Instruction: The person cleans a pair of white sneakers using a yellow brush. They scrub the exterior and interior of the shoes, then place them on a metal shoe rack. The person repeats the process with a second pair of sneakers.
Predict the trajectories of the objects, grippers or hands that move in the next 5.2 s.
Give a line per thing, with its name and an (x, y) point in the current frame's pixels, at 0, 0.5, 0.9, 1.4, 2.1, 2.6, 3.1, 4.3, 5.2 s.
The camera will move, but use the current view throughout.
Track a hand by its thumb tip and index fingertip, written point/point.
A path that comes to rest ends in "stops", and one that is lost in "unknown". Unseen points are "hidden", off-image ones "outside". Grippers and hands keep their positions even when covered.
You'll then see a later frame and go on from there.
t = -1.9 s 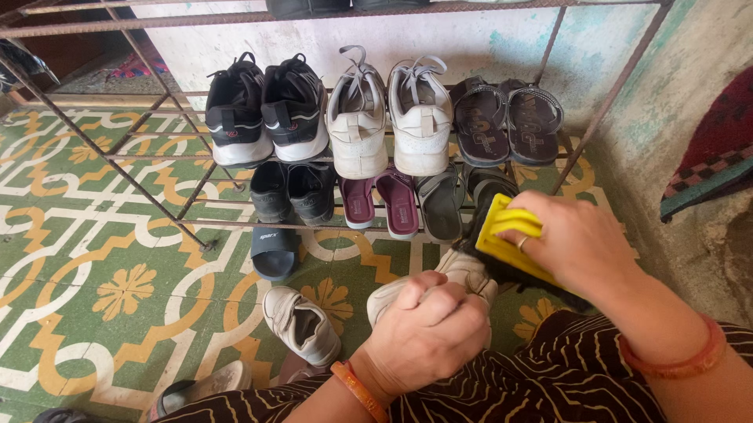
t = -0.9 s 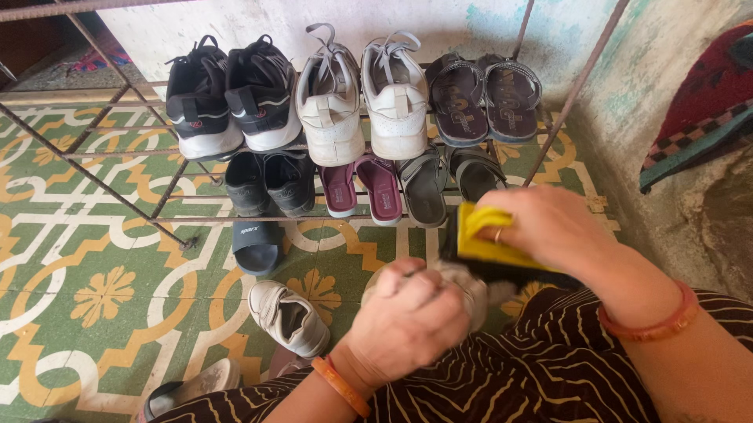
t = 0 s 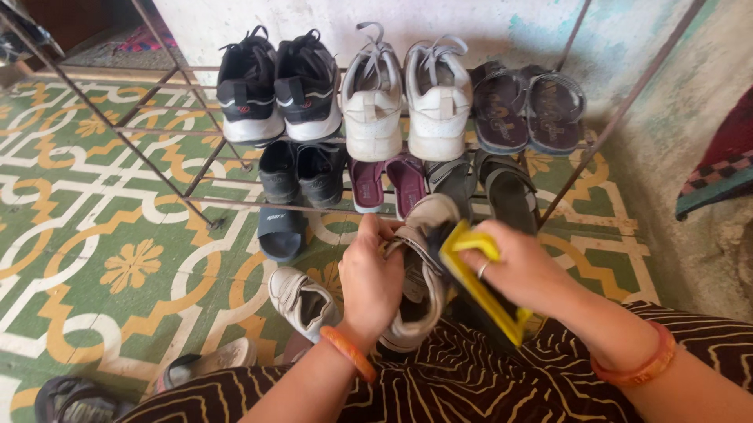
yellow brush with black bristles: (480, 282) (467, 323) (451, 293) (466, 257) (461, 268) (485, 245) (503, 233) (516, 230) (497, 268)
white velcro sneaker: (420, 273) (380, 303) (411, 311) stops
white velcro sneaker: (304, 304) (304, 304) (298, 295) (361, 257) (409, 260) (424, 254) (455, 231) (473, 202) (442, 306)
left hand: (399, 247)/(388, 234) (393, 271)/(374, 261) (343, 292)/(331, 293) (348, 247)/(350, 241) (373, 196)/(387, 222) (372, 189)/(395, 234) (376, 194)/(398, 237) (428, 212)/(420, 226) (422, 216)/(415, 256)
right hand: (465, 253)/(466, 245) (432, 310)/(441, 290) (437, 296)/(446, 257) (446, 259)/(473, 223) (425, 271)/(445, 239) (457, 234)/(482, 199) (513, 182)/(506, 207) (499, 210)/(517, 180) (479, 274)/(476, 232)

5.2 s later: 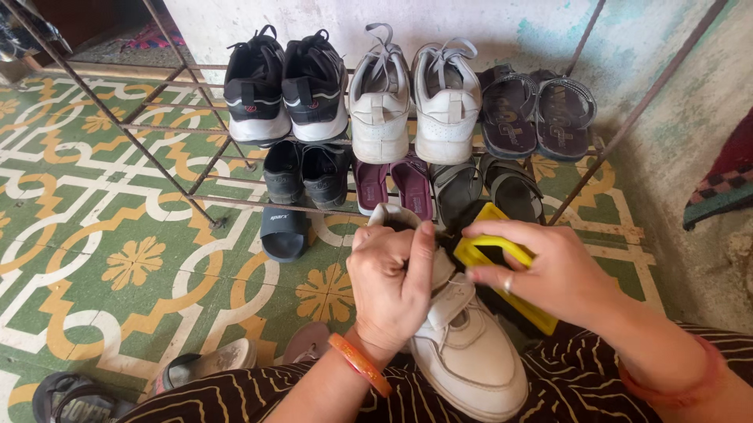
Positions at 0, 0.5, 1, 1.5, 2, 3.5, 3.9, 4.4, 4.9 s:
yellow brush with black bristles: (504, 276) (516, 300) (512, 282) (503, 275) (522, 309) (449, 344) (453, 316) (439, 275) (488, 244)
white velcro sneaker: (453, 323) (457, 328) (449, 319) (437, 319) (412, 314) (384, 282) (386, 287) (449, 244) (430, 250)
left hand: (429, 224)/(421, 265) (432, 229)/(422, 268) (393, 220)/(398, 259) (388, 212)/(399, 247) (362, 206)/(380, 239) (378, 214)/(378, 239) (401, 223)/(383, 249) (414, 240)/(417, 234) (413, 235)/(413, 227)
right hand: (485, 282)/(482, 238) (473, 312)/(454, 258) (480, 258)/(471, 222) (489, 240)/(477, 215) (491, 295)/(464, 258) (435, 395)/(411, 341) (435, 360)/(416, 313) (421, 315)/(417, 265) (456, 244)/(461, 204)

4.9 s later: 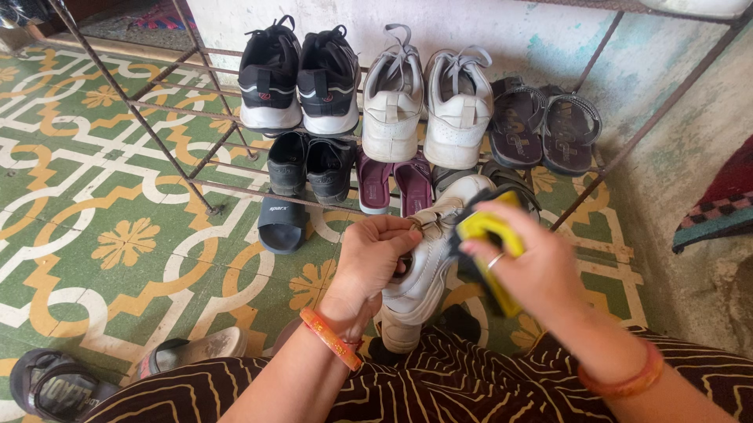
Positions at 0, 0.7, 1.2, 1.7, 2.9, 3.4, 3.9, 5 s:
yellow brush with black bristles: (491, 249) (442, 277) (431, 289) (467, 243) (520, 279) (526, 298) (510, 272) (504, 291)
white velcro sneaker: (431, 251) (461, 235) (459, 226) (439, 226) (441, 263) (476, 314) (468, 272) (415, 284)
left hand: (416, 235)/(416, 227) (424, 235)/(426, 230) (417, 228)/(421, 221) (407, 223)/(411, 218) (433, 266)/(456, 257) (454, 275)/(464, 254) (428, 247)/(431, 222) (405, 210)/(407, 226)
right hand: (459, 246)/(467, 209) (420, 311)/(423, 266) (414, 333)/(412, 294) (446, 273)/(454, 232) (481, 264)/(475, 229) (484, 264)/(475, 236) (493, 217)/(487, 238) (479, 264)/(468, 240)

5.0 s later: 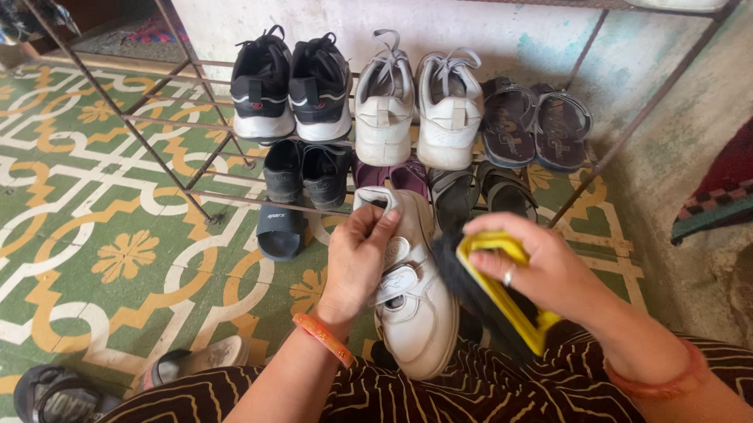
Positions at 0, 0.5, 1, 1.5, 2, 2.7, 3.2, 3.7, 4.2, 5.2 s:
yellow brush with black bristles: (500, 289) (486, 308) (498, 266) (520, 275) (550, 293) (544, 281) (541, 288) (535, 289) (514, 265) (485, 308)
white velcro sneaker: (412, 286) (416, 300) (440, 325) (445, 332) (451, 339) (460, 324) (453, 320) (444, 312) (440, 305) (421, 306)
left hand: (399, 213)/(402, 229) (408, 225)/(414, 245) (445, 250)/(439, 271) (473, 277)/(460, 286) (500, 330)/(480, 332) (504, 337)/(484, 333) (489, 312)/(474, 311) (470, 281)/(468, 279) (455, 258)/(450, 258) (397, 235)/(397, 247)
right hand: (474, 263)/(463, 239) (459, 311)/(450, 259) (475, 241)/(482, 206) (493, 242)/(491, 217) (500, 270)/(488, 246) (508, 257)/(505, 234) (507, 259)/(491, 233) (494, 254)/(476, 224) (501, 230)/(502, 206) (443, 299)/(441, 256)

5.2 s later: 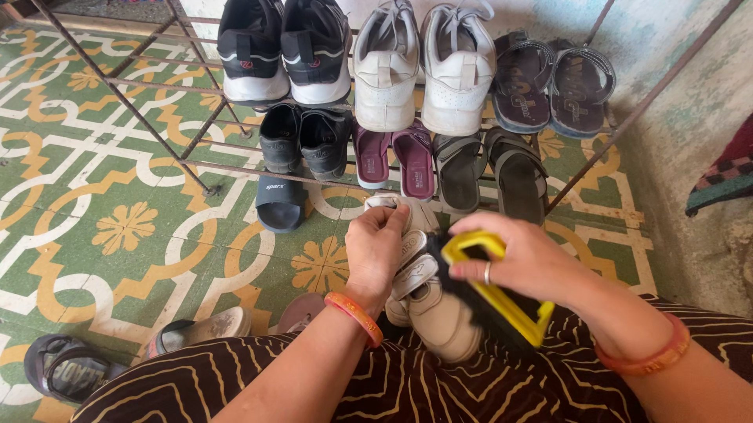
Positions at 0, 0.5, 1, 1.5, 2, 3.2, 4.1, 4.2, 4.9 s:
yellow brush with black bristles: (495, 286) (496, 305) (462, 286) (450, 276) (482, 254) outside outside outside outside
white velcro sneaker: (398, 308) (398, 308) (398, 308) (404, 272) (425, 265) outside outside stops
white velcro sneaker: (426, 282) (408, 272) (365, 229) (362, 262) (388, 278) outside outside outside outside
left hand: (402, 207)/(402, 220) (382, 218)/(384, 228) (335, 240)/(338, 241) (359, 280)/(334, 270) (415, 284)/(412, 275) outside outside outside outside
right hand: (451, 276)/(448, 230) (453, 307)/(439, 258) (430, 295)/(433, 254) (410, 316)/(401, 274) (453, 280)/(452, 277) outside outside outside outside

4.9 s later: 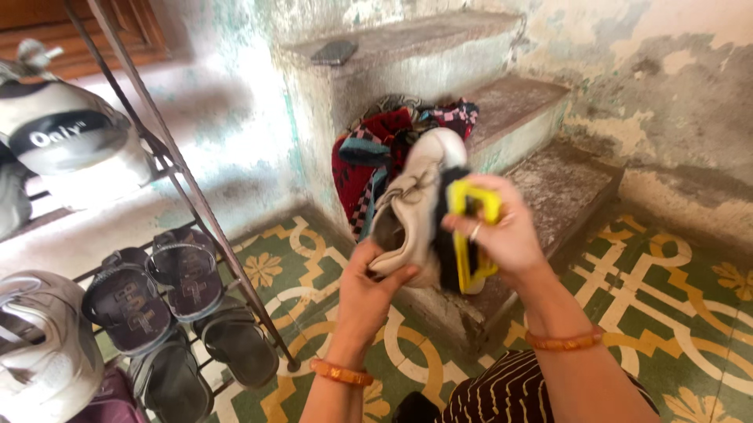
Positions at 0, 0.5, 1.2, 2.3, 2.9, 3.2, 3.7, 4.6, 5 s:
yellow brush with black bristles: (469, 233) (491, 204) (497, 244) (497, 235) (492, 239) (498, 245) (487, 215) (478, 243) (438, 264)
white velcro sneaker: (415, 209) (419, 206) (430, 249) (432, 251) (430, 251) (429, 254) (419, 226) (412, 143) outside
left hand: (416, 267)/(397, 262) (381, 266)/(377, 262) (408, 278)/(410, 273) (383, 271)/(393, 264) (374, 272)/(381, 268) (378, 270)/(386, 269) (386, 268)/(376, 255) (409, 222)/(384, 212) (109, 161)/outside
right hand: (449, 227)/(458, 185) (476, 192)/(493, 157) (464, 229)/(469, 201) (469, 222)/(478, 198) (467, 226)/(479, 197) (471, 228)/(484, 201) (488, 189)/(501, 171) (503, 201)/(478, 200) (453, 247)/(439, 216)

